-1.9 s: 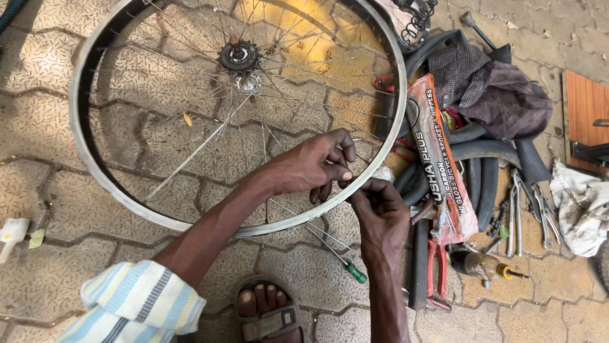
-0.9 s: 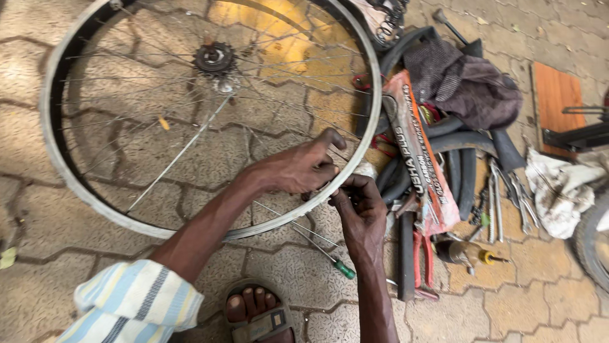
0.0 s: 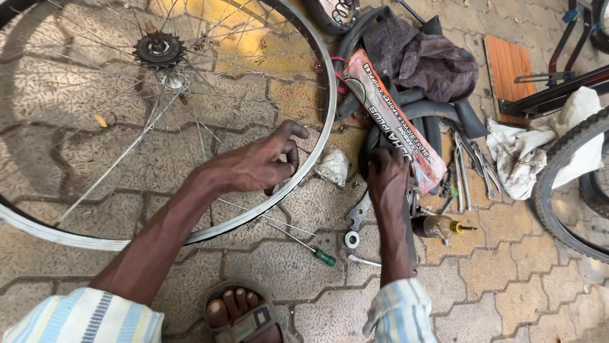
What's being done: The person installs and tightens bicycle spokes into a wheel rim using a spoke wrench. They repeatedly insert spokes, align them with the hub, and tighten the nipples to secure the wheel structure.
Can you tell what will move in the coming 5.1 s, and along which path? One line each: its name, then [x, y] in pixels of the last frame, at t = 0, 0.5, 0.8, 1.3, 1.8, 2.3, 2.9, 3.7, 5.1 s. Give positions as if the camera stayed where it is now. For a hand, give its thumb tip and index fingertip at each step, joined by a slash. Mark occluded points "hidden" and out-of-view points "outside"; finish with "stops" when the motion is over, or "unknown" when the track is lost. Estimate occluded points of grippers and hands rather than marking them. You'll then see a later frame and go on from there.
spoked bicycle wheel: [154, 84] [158, 83] [161, 83] [160, 97] [171, 97] [173, 96] [170, 93] [161, 87] [160, 87]
black-handled hammer: [409, 229] [400, 220] stops
left hand: [291, 173]/[299, 138] [287, 170]/[301, 147] [287, 172]/[300, 147] [285, 143]/[284, 125] [120, 85]/[124, 76] [187, 100]/[160, 67] [170, 111]/[154, 90] [261, 125]/[244, 116] [298, 149]/[297, 137]
right hand: [375, 163]/[374, 154] [363, 182]/[360, 180] [346, 183]/[347, 177] [312, 192]/[311, 186] [287, 190]/[285, 200] [294, 182]/[293, 194] [320, 147]/[318, 153] [325, 135]/[322, 142] [314, 165]/[322, 160]

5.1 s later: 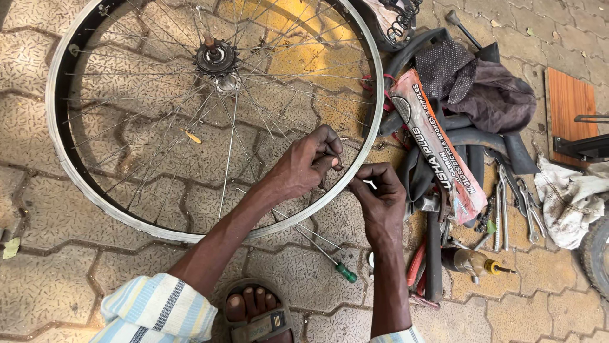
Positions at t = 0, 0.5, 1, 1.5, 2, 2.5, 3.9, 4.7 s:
small clear plastic bag of spoke nipples: [366, 184] [366, 184] [366, 184] [366, 184] [366, 184] [361, 191] [361, 211] [364, 219]
left hand: [335, 162]/[337, 150] [336, 164]/[337, 153] [344, 165]/[347, 154] [348, 167]/[352, 151] [344, 162]/[349, 147] [340, 175]/[348, 156] [344, 205]/[333, 167] [338, 196]/[325, 185]
right hand: [350, 181]/[359, 178] [351, 182]/[356, 174] [349, 185]/[353, 176] [348, 184]/[353, 176] [384, 191]/[393, 178] [373, 217]/[376, 198] [369, 217]/[376, 201] [387, 236]/[394, 223]

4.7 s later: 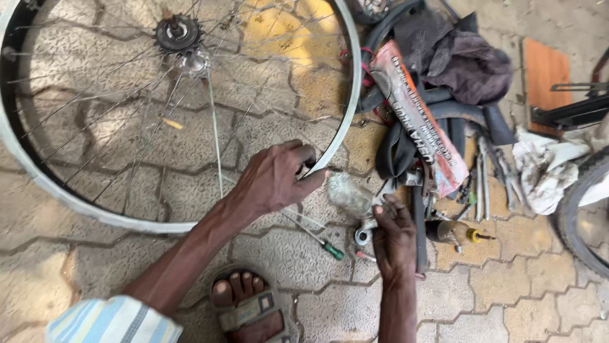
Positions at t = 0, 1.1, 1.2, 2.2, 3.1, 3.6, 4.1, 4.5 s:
spoked bicycle wheel: [176, 69] [175, 63] [173, 64] [191, 67] [185, 66] [184, 70] [185, 71] [180, 69]
small clear plastic bag of spoke nipples: [349, 195] [333, 189] stops
left hand: [321, 172]/[308, 162] [311, 146]/[318, 140] [312, 145]/[317, 135] [209, 101]/[193, 73] [218, 84]/[214, 81] [272, 125]/[242, 106] [271, 122]/[237, 107] [288, 155]/[303, 159]
right hand: [373, 210]/[379, 197] [359, 172]/[356, 167] [358, 173]/[356, 167] [336, 168]/[326, 169] [333, 146]/[332, 155] [340, 135]/[339, 141] [342, 131]/[340, 135] [346, 127]/[343, 130]

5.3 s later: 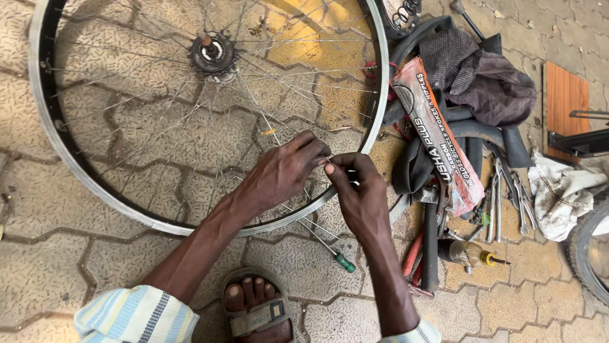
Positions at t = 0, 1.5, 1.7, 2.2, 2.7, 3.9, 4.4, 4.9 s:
left hand: [305, 163]/[321, 152] [265, 151]/[270, 137] [262, 150]/[268, 137] [272, 141]/[273, 130] [297, 144]/[276, 134] [326, 156]/[335, 141] [327, 157]/[336, 142] [336, 152]/[337, 140]
right hand: [330, 171]/[332, 170] [285, 190]/[284, 204] [286, 193]/[284, 208] [333, 202]/[328, 197] [343, 196]/[340, 193] [348, 179]/[355, 176] [350, 176]/[360, 173] [353, 175]/[359, 167]

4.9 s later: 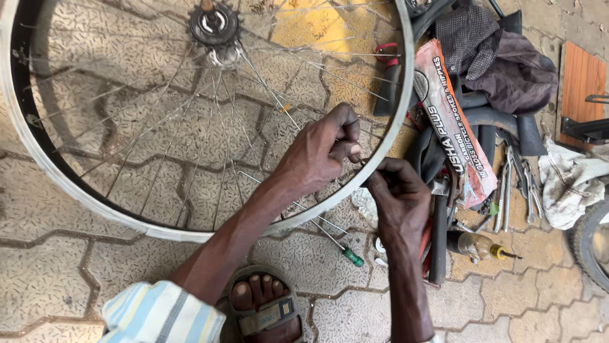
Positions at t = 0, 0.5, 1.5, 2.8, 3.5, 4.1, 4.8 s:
spoked bicycle wheel: [207, 62] [207, 62] [208, 60] [233, 78] [228, 74] [246, 79] [254, 70]
left hand: [350, 149]/[352, 137] [360, 156]/[356, 140] [360, 158]/[355, 141] [362, 164]/[374, 141] [368, 168]/[368, 153] [340, 120]/[340, 103] [87, 149]/[52, 138]
right hand: [368, 174]/[375, 165] [370, 174]/[374, 168] [367, 175]/[372, 168] [350, 250]/[342, 242] [378, 241]/[396, 234] [390, 217]/[402, 213] [386, 147]/[386, 155]

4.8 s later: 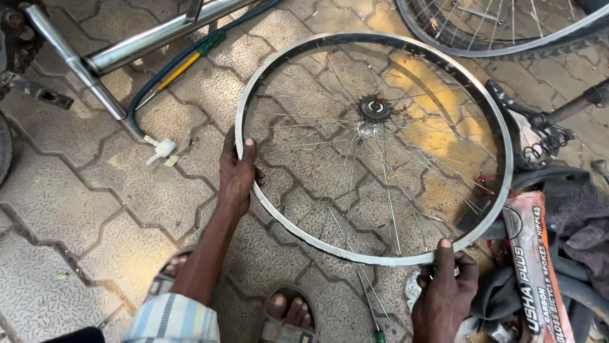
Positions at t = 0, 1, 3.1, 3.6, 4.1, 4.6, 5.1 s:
spoked bicycle wheel: [373, 143] [371, 141] [366, 137] [336, 110] [341, 113] [353, 121] [361, 124]
round silver spoke wrench: hidden hidden [376, 285] outside [419, 174] [303, 114] hidden
left hand: [250, 140]/[235, 127] [237, 129]/[235, 118] [262, 69]/outside [250, 138]/[232, 87] [246, 96]/[243, 71] [243, 74]/[241, 56] [247, 110]/[244, 90]
right hand: [451, 248]/[447, 257] [381, 267]/[371, 273] [365, 305]/[366, 273] [590, 301]/[606, 264] [491, 198]/[510, 177] [304, 131]/[314, 127] [309, 115]/[304, 124]

